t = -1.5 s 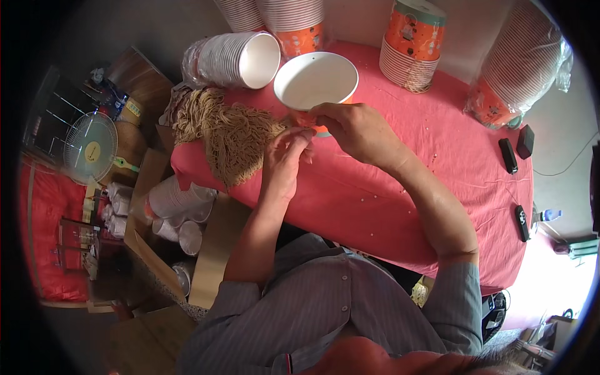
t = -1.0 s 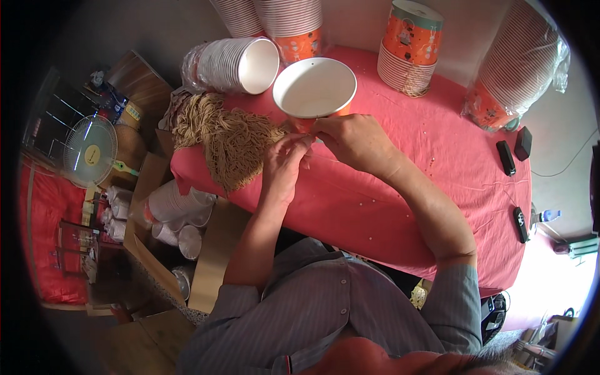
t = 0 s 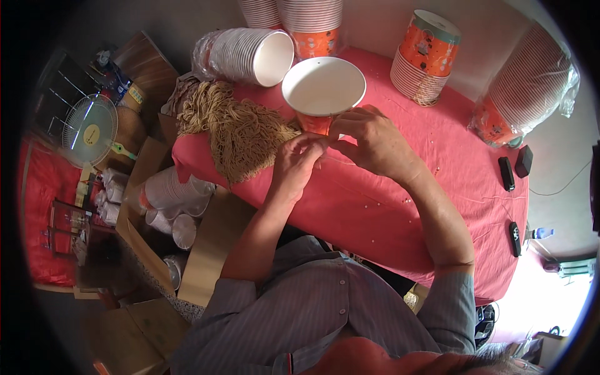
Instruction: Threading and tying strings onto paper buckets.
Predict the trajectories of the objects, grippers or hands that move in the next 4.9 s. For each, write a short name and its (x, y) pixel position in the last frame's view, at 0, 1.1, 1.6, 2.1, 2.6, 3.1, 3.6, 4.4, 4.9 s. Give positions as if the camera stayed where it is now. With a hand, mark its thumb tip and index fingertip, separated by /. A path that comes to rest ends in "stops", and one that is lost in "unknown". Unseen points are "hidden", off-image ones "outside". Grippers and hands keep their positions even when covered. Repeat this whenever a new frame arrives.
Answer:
orange paper bucket: (322, 95) (342, 94) (328, 97) (329, 93) (321, 101) (344, 96) (350, 99) (361, 113) (368, 111)
tan piece of string: (329, 146) (342, 150) (342, 147) (343, 138) (333, 155) (326, 135) (335, 101) (324, 134) (333, 116)
left hand: (323, 140)/(329, 142) (337, 138)/(341, 136) (338, 138)/(344, 138) (336, 138)/(342, 140) (330, 158)/(333, 163) (325, 136)/(323, 142) (330, 98)/(333, 111) (299, 137)/(302, 136) (313, 131)/(314, 136)
right hand: (338, 145)/(339, 138) (351, 136)/(351, 132) (356, 135)/(350, 131) (355, 128)/(351, 125) (348, 125)/(348, 116) (353, 131)/(350, 109) (343, 131)/(337, 122) (404, 97)/(389, 84) (368, 111)/(363, 105)

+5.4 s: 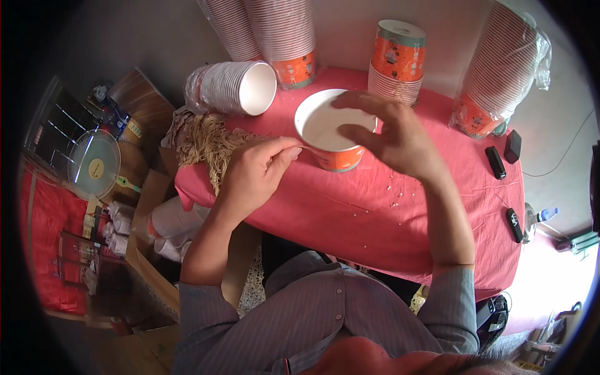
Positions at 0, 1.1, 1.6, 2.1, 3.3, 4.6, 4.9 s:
orange paper bucket: (336, 129) (336, 129) (333, 135) (348, 160) (348, 160) (338, 143) (338, 143)
tan piece of string: (307, 148) (306, 135) (320, 113) (311, 122) (337, 167) (326, 180) (326, 182)
left hand: (294, 150)/(295, 144) (297, 145)/(295, 135) (319, 161)/(312, 149) (302, 150)/(301, 141) (302, 142)/(305, 135) unknown
right hand: (347, 135)/(339, 112) (326, 136)/(320, 130) (331, 117)/(331, 119) (322, 123)/(319, 129) (317, 143)/(310, 143) (307, 146)/(307, 150) (306, 148)/(306, 152)

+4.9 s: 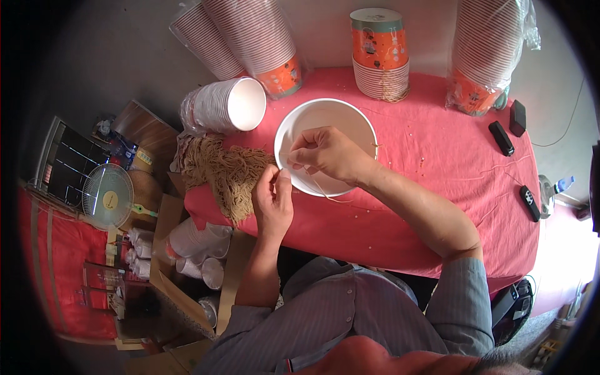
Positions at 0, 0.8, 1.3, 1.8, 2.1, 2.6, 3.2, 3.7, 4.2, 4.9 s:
orange paper bucket: (325, 147) (335, 156) (336, 159) (340, 157) (338, 159) (336, 156) (322, 174) stops
tan piece of string: (320, 187) (318, 185) (322, 192) (324, 187) (325, 186) (326, 182) (292, 141) (297, 152) (300, 162) (317, 164)
left hand: (285, 171)/(283, 183) (290, 171)/(290, 175) (286, 164)/(292, 157) (291, 168)/(293, 150) (295, 163)/(297, 158) (293, 164)/(293, 152) (252, 151)/(256, 149) (289, 154)/(292, 147) (288, 159)/(292, 159) (308, 167)/(309, 172)
right hand: (294, 157)/(296, 161) (297, 164)/(297, 167) (299, 164)/(298, 168) (303, 157)/(303, 162) (303, 157)/(305, 162) (305, 156)/(306, 159) (312, 130)/(310, 131) (293, 160)/(292, 160) (297, 151)/(295, 150) (318, 139)/(301, 130)

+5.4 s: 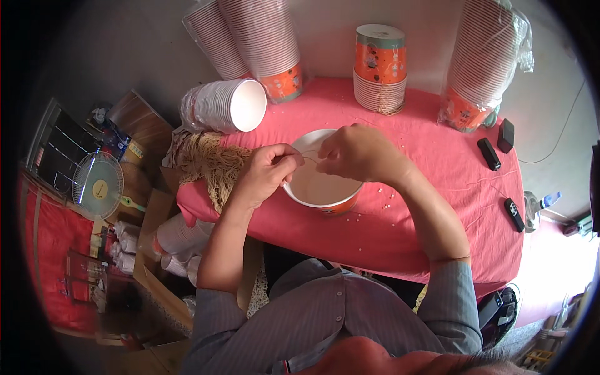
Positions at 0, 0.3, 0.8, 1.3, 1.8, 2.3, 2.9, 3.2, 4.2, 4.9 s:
tan piece of string: (310, 157) (308, 151) (315, 133) (305, 155) (307, 161) stops
right hand: (327, 166)/(328, 159) (323, 154)/(322, 151) (335, 119)/(335, 117) (310, 157)/(308, 155) (305, 152)/(302, 152) (313, 161)/(307, 156) (318, 153)/(312, 147) (314, 156)/(308, 150) (314, 162)/(309, 156) (316, 163)/(310, 155)

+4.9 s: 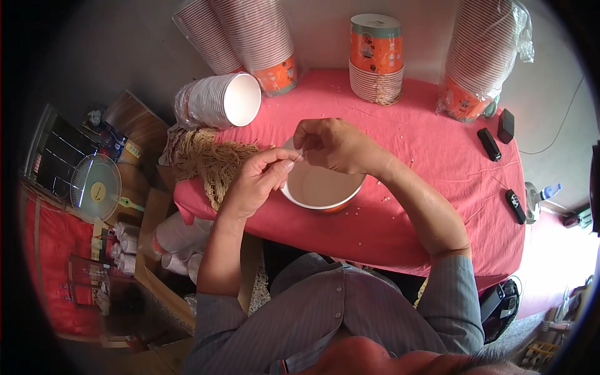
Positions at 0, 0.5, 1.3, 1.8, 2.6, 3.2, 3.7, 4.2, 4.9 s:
orange paper bucket: (322, 176) (322, 176) (322, 176) (322, 176) (322, 176) (322, 176) (328, 147) (300, 162) (296, 146)
tan piece of string: (300, 155) (298, 149) (304, 142) (322, 120) (292, 160) (290, 165) (292, 179) (275, 128) hidden
left hand: (289, 164)/(301, 161) (276, 158)/(284, 161) (300, 150)/(299, 146) (272, 165)/(274, 164) (283, 167)/(284, 164) (287, 168)/(290, 168) (297, 173)/(293, 164) (256, 146)/(254, 144) (263, 134)/(274, 129)
right hand: (312, 157)/(305, 149) (313, 145)/(304, 137) (315, 143)/(309, 139) (353, 99)/(350, 95) (299, 162)/(294, 158) (296, 160)/(295, 160) (305, 178)/(296, 175) (335, 145)/(339, 133) (318, 131)/(314, 119)

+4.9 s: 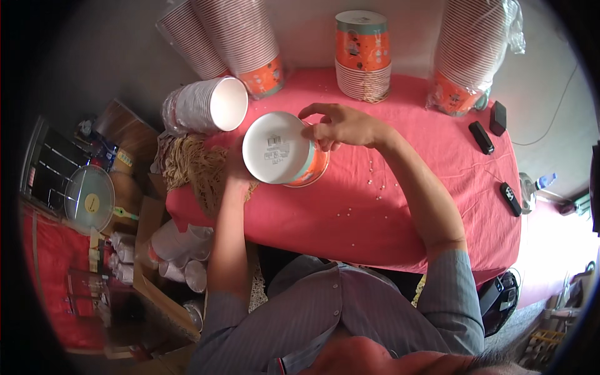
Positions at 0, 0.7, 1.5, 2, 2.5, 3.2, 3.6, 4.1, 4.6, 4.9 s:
orange paper bucket: (285, 150) (364, 24) (363, 33) (363, 39) (360, 42) stops
orange paper bucket: (229, 104) (229, 104) (229, 104) (229, 104) (229, 104) (231, 99) (229, 100) (244, 105) (251, 101) (294, 121)
left hand: (253, 138)/(264, 133) (260, 199)/(261, 195) (262, 199)/(263, 195) (262, 199)/(263, 194) (251, 194)/(252, 190) (206, 118)/(206, 118) (213, 119)/(214, 118) (215, 122)/(208, 117) (225, 123)/(213, 115) (206, 157)/(205, 153)
right hand: (307, 135)/(303, 121) (392, 3)/(393, 10) (385, 11)/(385, 25) (384, 17)/(385, 31) (366, 34)/(375, 21) (229, 125)/(229, 117) (221, 127)/(230, 128) (236, 129)/(243, 125) (270, 119)/(272, 114) (325, 139)/(322, 137)

